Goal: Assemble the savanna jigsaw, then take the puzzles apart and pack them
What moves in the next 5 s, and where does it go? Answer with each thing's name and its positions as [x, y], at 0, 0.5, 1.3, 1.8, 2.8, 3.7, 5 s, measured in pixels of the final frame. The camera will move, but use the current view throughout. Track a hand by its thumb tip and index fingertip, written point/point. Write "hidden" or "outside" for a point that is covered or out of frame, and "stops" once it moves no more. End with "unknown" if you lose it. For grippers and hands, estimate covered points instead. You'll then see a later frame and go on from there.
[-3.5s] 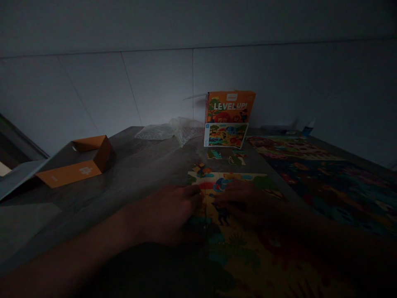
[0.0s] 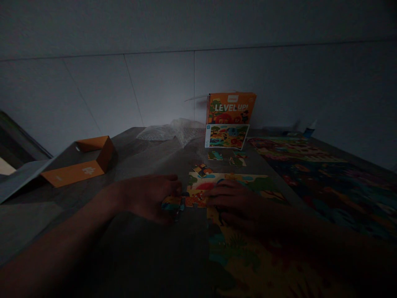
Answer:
teal, orange and green jigsaw piece: [174, 204] [178, 212] [174, 205] [177, 205] [176, 217] hidden [180, 168]
left hand: [170, 222]/[180, 203] [175, 232]/[187, 204] [173, 222]/[179, 202] [173, 222]/[178, 198] [170, 237]/[179, 214] [195, 176]/[199, 164] [206, 190]/[210, 188]
right hand: [223, 216]/[204, 207] [222, 216]/[205, 208] [223, 216]/[204, 207] [222, 216]/[204, 207] [222, 213]/[207, 206] [228, 185]/[226, 172] [229, 189]/[219, 181]

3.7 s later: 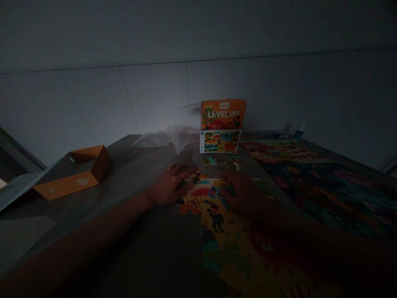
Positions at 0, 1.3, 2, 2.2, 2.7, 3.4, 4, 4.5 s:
yellow and teal jigsaw piece: hidden [206, 203] [194, 223] [191, 230] stops
left hand: [190, 183]/[194, 171] [200, 196]/[204, 194] [191, 214]/[188, 215] [186, 222]/[185, 220] [181, 235]/[190, 218] [180, 238]/[185, 219] [180, 238]/[184, 222] [178, 252]/[187, 223]
right hand: [223, 190]/[220, 177] [221, 195]/[212, 187] [219, 201]/[210, 197] [218, 217]/[207, 214] [219, 230]/[206, 231] [218, 228]/[206, 229] [222, 236]/[206, 239] unknown

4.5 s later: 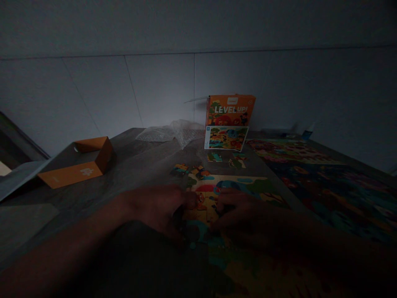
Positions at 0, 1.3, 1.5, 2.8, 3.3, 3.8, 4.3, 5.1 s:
orange and cream jigsaw piece: [200, 173] [200, 173] [200, 173] [197, 180] [202, 191] stops
left hand: [183, 246]/[192, 218] [184, 243]/[191, 218] [184, 242]/[191, 217] [195, 192]/[199, 179] [197, 205]/[208, 181] [180, 180]/[192, 166] [177, 176]/[183, 168] [179, 176]/[174, 170]

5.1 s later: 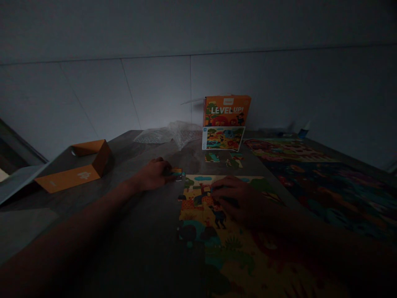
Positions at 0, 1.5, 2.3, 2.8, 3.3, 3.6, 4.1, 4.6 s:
teal, orange and green jigsaw piece: [176, 174] [195, 180] [195, 180] [193, 179] [195, 179] hidden hidden hidden
orange and cream jigsaw piece: [198, 195] [203, 194] [203, 194] [204, 195] [207, 196] stops
left hand: [177, 177]/[172, 172] [193, 187]/[194, 189] [190, 183]/[190, 182] [179, 186]/[186, 185] [184, 185]/[189, 185] [196, 200]/[207, 187] [197, 198]/[204, 194] [200, 197]/[207, 194]
right hand: [221, 200]/[212, 202] [229, 244]/[207, 219] unknown

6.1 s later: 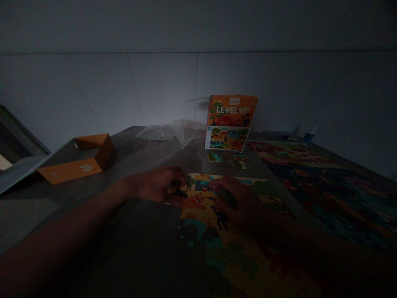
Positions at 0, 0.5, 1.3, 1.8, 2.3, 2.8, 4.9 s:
orange and cream jigsaw piece: [177, 191] [177, 191] [206, 194] [211, 191] [218, 190] [218, 188] [225, 188]
left hand: [179, 205]/[183, 191] [179, 206]/[182, 193] [200, 197]/[211, 182] [194, 191]/[200, 188] [194, 191]/[195, 191] [197, 189]/[199, 181] [195, 189]/[201, 183]
right hand: [221, 200]/[211, 187] [220, 202]/[209, 190] [217, 195]/[206, 188] [220, 190]/[213, 184] [229, 189]/[221, 183] [226, 189]/[222, 181] [239, 172]/[237, 170]

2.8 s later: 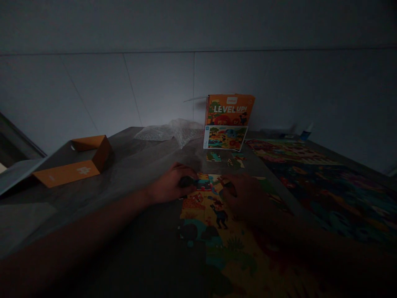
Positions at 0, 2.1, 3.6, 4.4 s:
dark green and cream jigsaw piece: [236, 162] [232, 165] [225, 168] [224, 167]
right hand: [225, 188]/[220, 180] [237, 171]/[235, 169] [236, 170]/[241, 163] [236, 171]/[240, 159]

